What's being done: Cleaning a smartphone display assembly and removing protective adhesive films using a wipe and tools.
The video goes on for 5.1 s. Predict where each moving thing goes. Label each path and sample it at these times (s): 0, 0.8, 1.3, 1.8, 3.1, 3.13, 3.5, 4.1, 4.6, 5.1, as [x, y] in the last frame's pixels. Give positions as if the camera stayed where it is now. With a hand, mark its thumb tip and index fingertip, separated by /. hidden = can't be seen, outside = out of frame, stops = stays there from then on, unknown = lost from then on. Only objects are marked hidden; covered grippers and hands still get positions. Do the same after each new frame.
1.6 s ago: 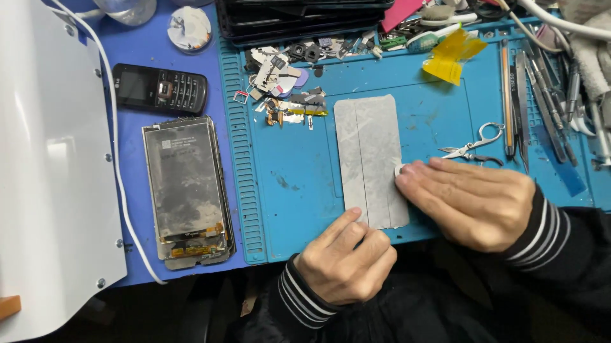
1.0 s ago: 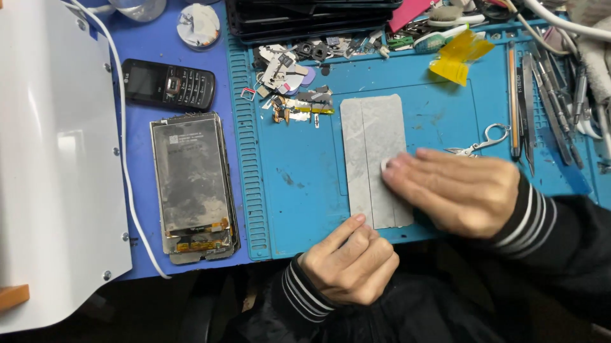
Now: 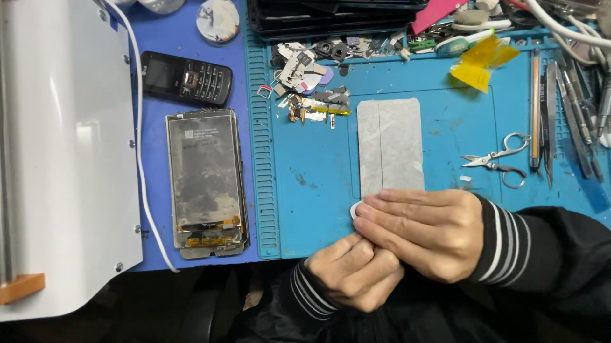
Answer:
small white wipe: [356, 211] [366, 150] [364, 210] [375, 212] [410, 192] [416, 180] [399, 183] [376, 221] [366, 206] [361, 199]
left hand: [389, 243]/[387, 255] [382, 237]/[382, 259] [386, 242]/[386, 257] [379, 235]/[379, 262] [382, 235]/[381, 258] [382, 237]/[380, 260] [384, 235]/[383, 257] [386, 242]/[382, 264] [391, 245]/[384, 265] [390, 252]/[380, 275]
right hand: [377, 219]/[362, 200] [375, 202]/[357, 184] [387, 220]/[373, 205] [406, 215]/[388, 196] [434, 224]/[418, 204] [442, 207]/[425, 188] [419, 215]/[403, 199] [408, 223]/[389, 202] [390, 216]/[371, 202] [384, 210]/[368, 199]

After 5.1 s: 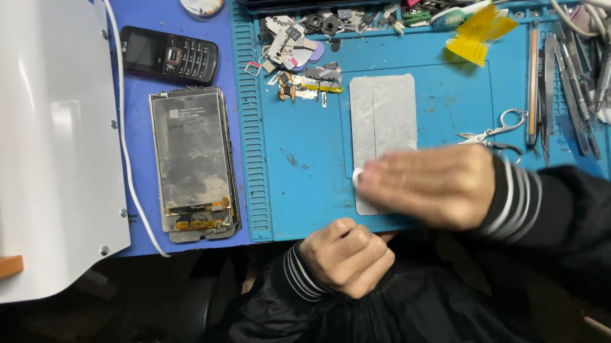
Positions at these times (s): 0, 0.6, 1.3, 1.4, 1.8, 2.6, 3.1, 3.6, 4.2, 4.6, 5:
grey rectangular film sheet: [385, 144] [385, 144] [385, 144] [385, 144] [385, 144] [385, 144] [385, 144] [385, 144] [385, 144] [370, 145] [453, 172]
small white wipe: [358, 177] [359, 188] [379, 203] [399, 151] [397, 187] [375, 212] [383, 157] [359, 217] hidden hidden hidden
left hand: [387, 231]/[377, 254] [388, 234]/[380, 254] [387, 230]/[377, 255] [390, 222]/[373, 257] [389, 228]/[373, 257] [387, 226]/[375, 253] [388, 231]/[376, 253] [387, 238]/[374, 260] [392, 156]/[421, 127] [340, 133]/[407, 136] [453, 134]/[465, 149]
right hand: [382, 189]/[366, 176] [379, 208]/[364, 196] [405, 216]/[388, 201] [422, 171]/[404, 160] [426, 207]/[406, 189] [403, 215]/[390, 197] [392, 210]/[376, 193] [387, 222]/[370, 209] [505, 132]/[507, 121] [507, 142]/[514, 123] [525, 128]/[536, 107]

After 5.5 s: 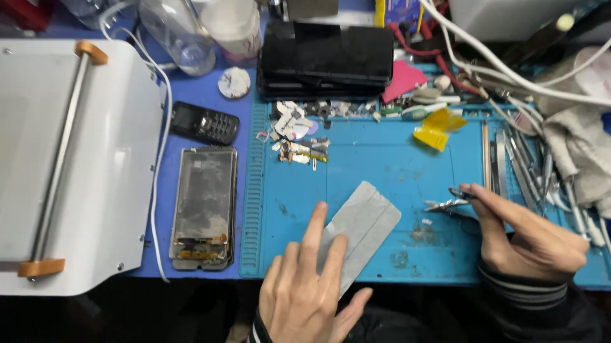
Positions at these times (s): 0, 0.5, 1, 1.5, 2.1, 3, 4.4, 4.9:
grey rectangular film sheet: [353, 238] [365, 257] [371, 259] [371, 258] [375, 262] stops
small white wipe: hidden hidden [382, 243] [384, 219] [359, 255] [350, 234] [347, 241] [348, 260]
left hand: [364, 292]/[342, 241] [364, 292]/[374, 279] [368, 301]/[373, 294] [368, 304]/[368, 302] [366, 306]/[367, 308] stops
right hand: [478, 197]/[482, 185] [450, 207]/[445, 198] [398, 263]/[386, 244] [397, 254]/[387, 238] [374, 274]/[363, 258] [364, 264]/[352, 247] [363, 264]/[352, 248] [371, 278]/[358, 258]

